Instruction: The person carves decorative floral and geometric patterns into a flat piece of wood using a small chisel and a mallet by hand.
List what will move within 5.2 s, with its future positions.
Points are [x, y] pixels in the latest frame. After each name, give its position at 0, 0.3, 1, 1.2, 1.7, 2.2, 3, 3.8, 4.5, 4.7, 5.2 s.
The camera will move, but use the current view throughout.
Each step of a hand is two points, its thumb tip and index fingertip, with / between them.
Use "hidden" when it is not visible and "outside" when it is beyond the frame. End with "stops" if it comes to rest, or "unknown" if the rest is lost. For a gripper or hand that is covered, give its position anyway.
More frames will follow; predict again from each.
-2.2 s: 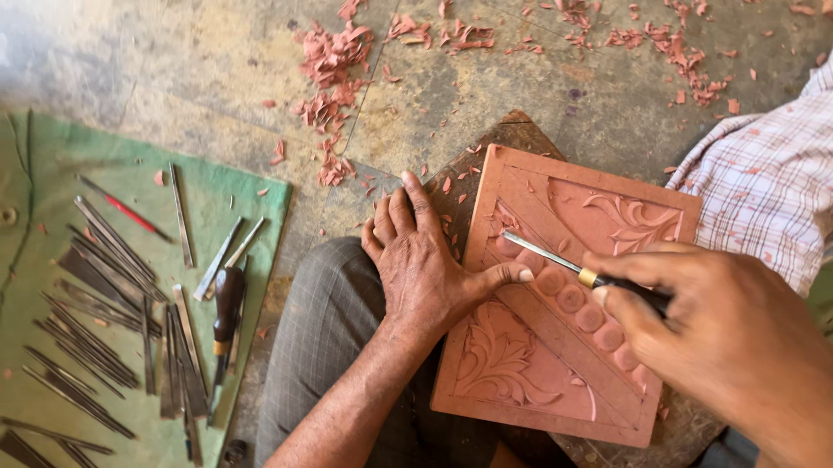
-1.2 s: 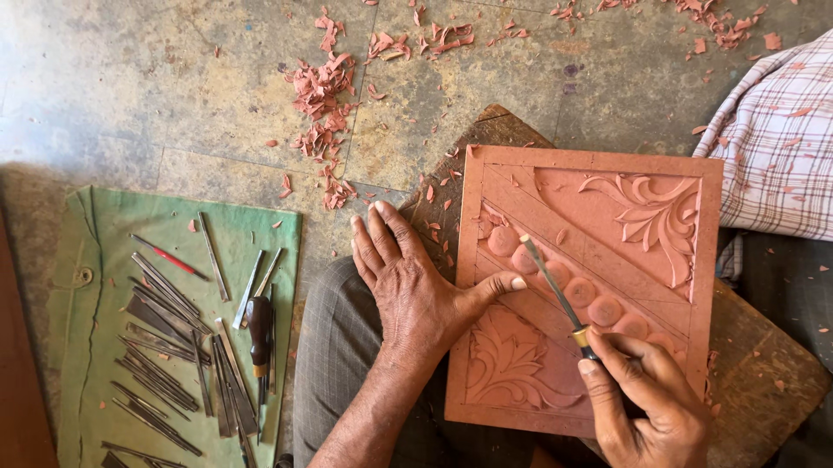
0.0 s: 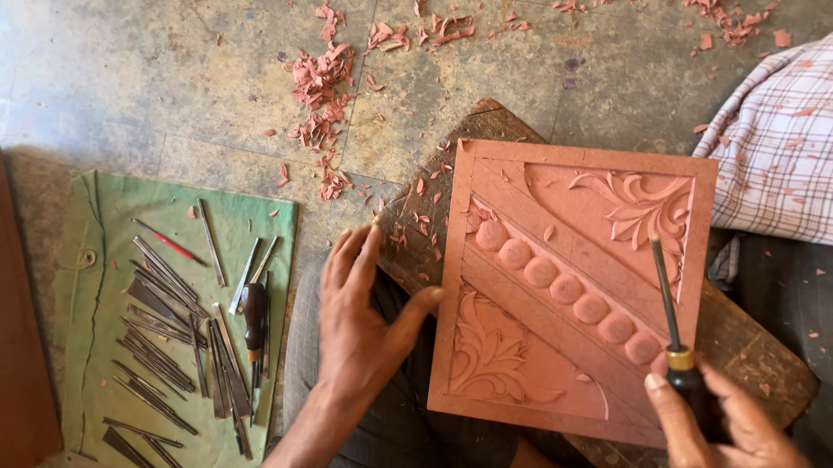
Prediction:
chisel with black handle and brass ferrule: [679, 359] [603, 346] [570, 327] [571, 328] [573, 319] [567, 315] [562, 315] [567, 317] [561, 319] [558, 314] [566, 325]
left hand: [435, 296]/[370, 229] [436, 306]/[329, 240] [502, 263]/[345, 215] [503, 264]/[344, 216] [500, 261]/[349, 217] [498, 262]/[346, 214] [494, 257]/[348, 213] [503, 272]/[347, 214] [498, 264]/[348, 212] [498, 261]/[350, 210] [485, 252]/[353, 212]
right hand: [657, 384]/[669, 349] [605, 376]/[615, 329] [586, 350]/[570, 312] [585, 350]/[572, 308] [596, 344]/[573, 304] [579, 338]/[563, 300] [579, 338]/[564, 299] [586, 338]/[574, 302] [577, 341]/[566, 308] [569, 331]/[557, 290] [580, 343]/[565, 302]

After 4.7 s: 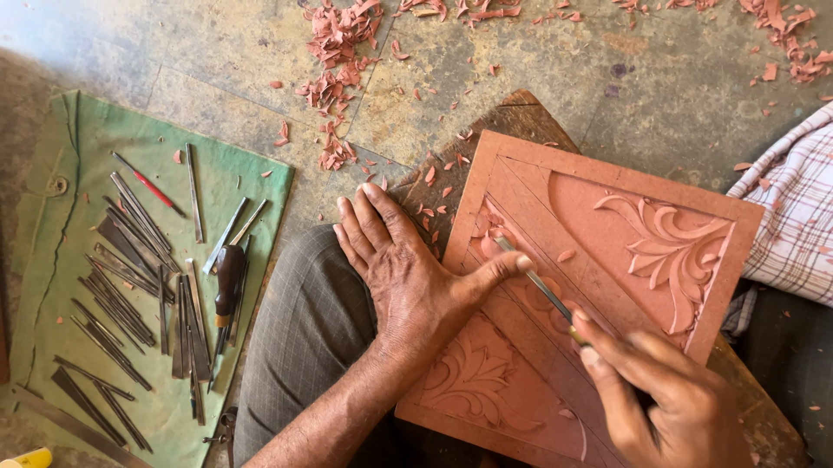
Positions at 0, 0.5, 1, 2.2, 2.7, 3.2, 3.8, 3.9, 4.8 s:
chisel with black handle and brass ferrule: [579, 333] [587, 346] [573, 351] [583, 347] [588, 325] [586, 357] [598, 344] [605, 346] [633, 322]
left hand: [522, 267]/[367, 188] [510, 255]/[369, 189] [521, 273]/[369, 192] [529, 280]/[375, 190] [527, 280]/[377, 190] [527, 277]/[381, 198] [532, 276]/[375, 192] [534, 278]/[375, 195] [533, 272]/[371, 198]
right hand: [588, 351]/[582, 307] [598, 367]/[589, 321] [583, 377]/[577, 336] [594, 377]/[584, 322] [615, 377]/[597, 321] [597, 388]/[593, 340] [614, 376]/[600, 324] [625, 379]/[610, 326] [666, 354]/[648, 317]

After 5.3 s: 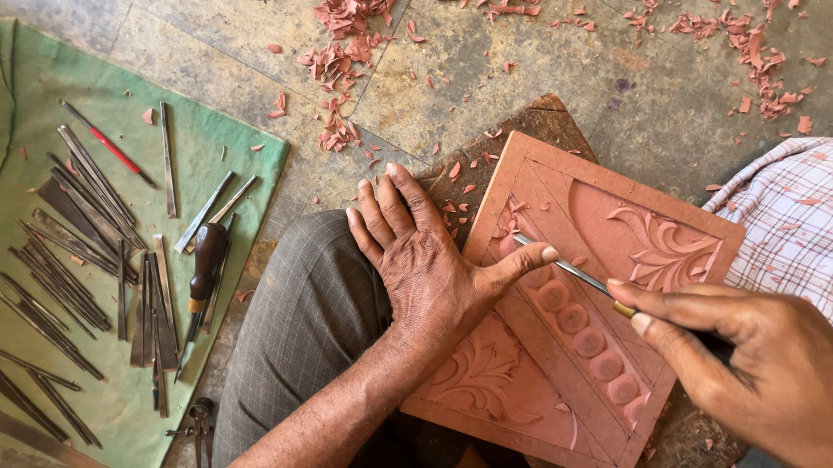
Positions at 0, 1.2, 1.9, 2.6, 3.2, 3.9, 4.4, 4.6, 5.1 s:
chisel with black handle and brass ferrule: [625, 307] [603, 336] [676, 302] [575, 346] [587, 342] [612, 324] [638, 353] [644, 370] [613, 368]
left hand: [545, 260]/[390, 173] [547, 266]/[399, 169] [524, 248]/[397, 170] [548, 281]/[409, 171] [547, 270]/[406, 172] [548, 277]/[403, 168] [490, 224]/[409, 163] [494, 261]/[521, 199] [483, 310]/[449, 342]
right hand: [653, 335]/[636, 299] [623, 370]/[613, 323] [699, 338]/[693, 284] [577, 376]/[580, 341] [594, 370]/[591, 322] [640, 364]/[622, 304] [648, 383]/[657, 339] [639, 395]/[667, 362] [612, 396]/[632, 362]

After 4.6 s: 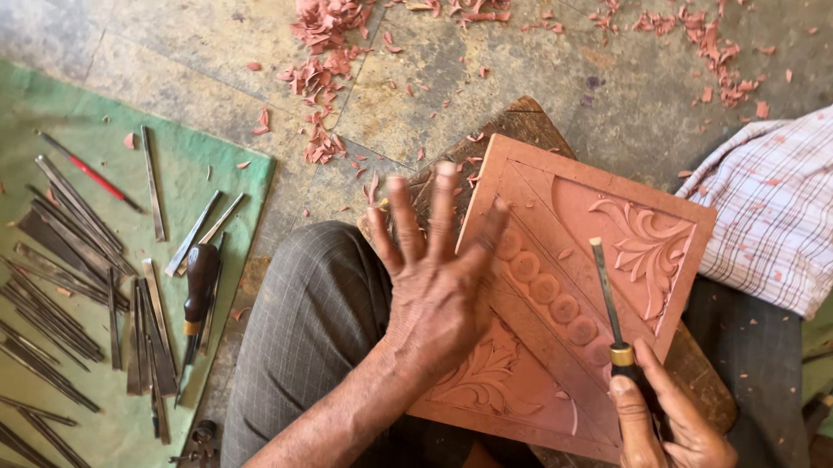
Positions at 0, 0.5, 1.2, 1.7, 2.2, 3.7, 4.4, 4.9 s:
chisel with black handle and brass ferrule: [621, 355] [593, 356] [530, 358] [540, 357] [534, 354] [517, 355] [624, 331] [525, 356]
left hand: [476, 264]/[497, 204] [469, 312]/[440, 346] [512, 295]/[379, 180] [515, 290]/[378, 181] [511, 284]/[377, 178] [506, 274]/[377, 179] [501, 257]/[370, 171] [511, 298]/[383, 177]
right hand: [619, 379]/[641, 346] [595, 383]/[610, 349] [525, 391]/[536, 358] [536, 388]/[545, 355] [529, 380]/[539, 352] [511, 387]/[527, 355] [650, 378]/[633, 310] [525, 388]/[536, 359]

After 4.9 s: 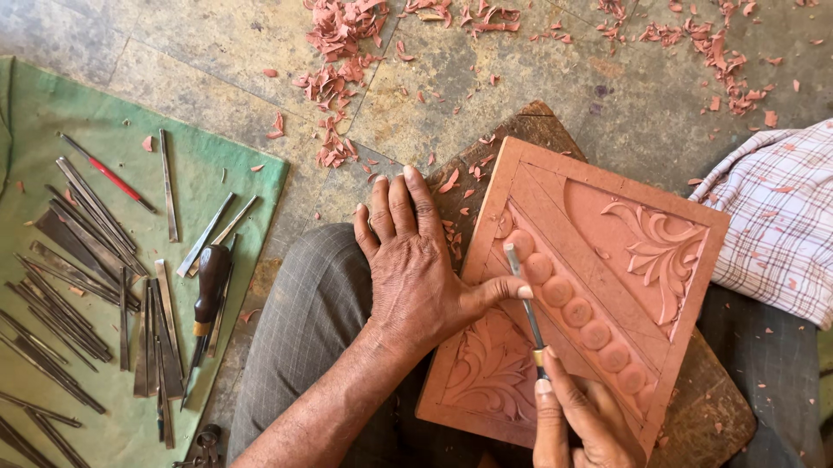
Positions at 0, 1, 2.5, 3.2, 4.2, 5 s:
left hand: [528, 294]/[404, 176] [530, 283]/[405, 171] [530, 287]/[408, 166] [531, 283]/[408, 165] [531, 273]/[403, 165] [531, 291]/[410, 164]
right hand: [542, 389]/[553, 358] [553, 386]/[564, 348] [532, 374]/[544, 345] [534, 374]/[546, 341] [536, 367]/[547, 336] [535, 377]/[549, 348]

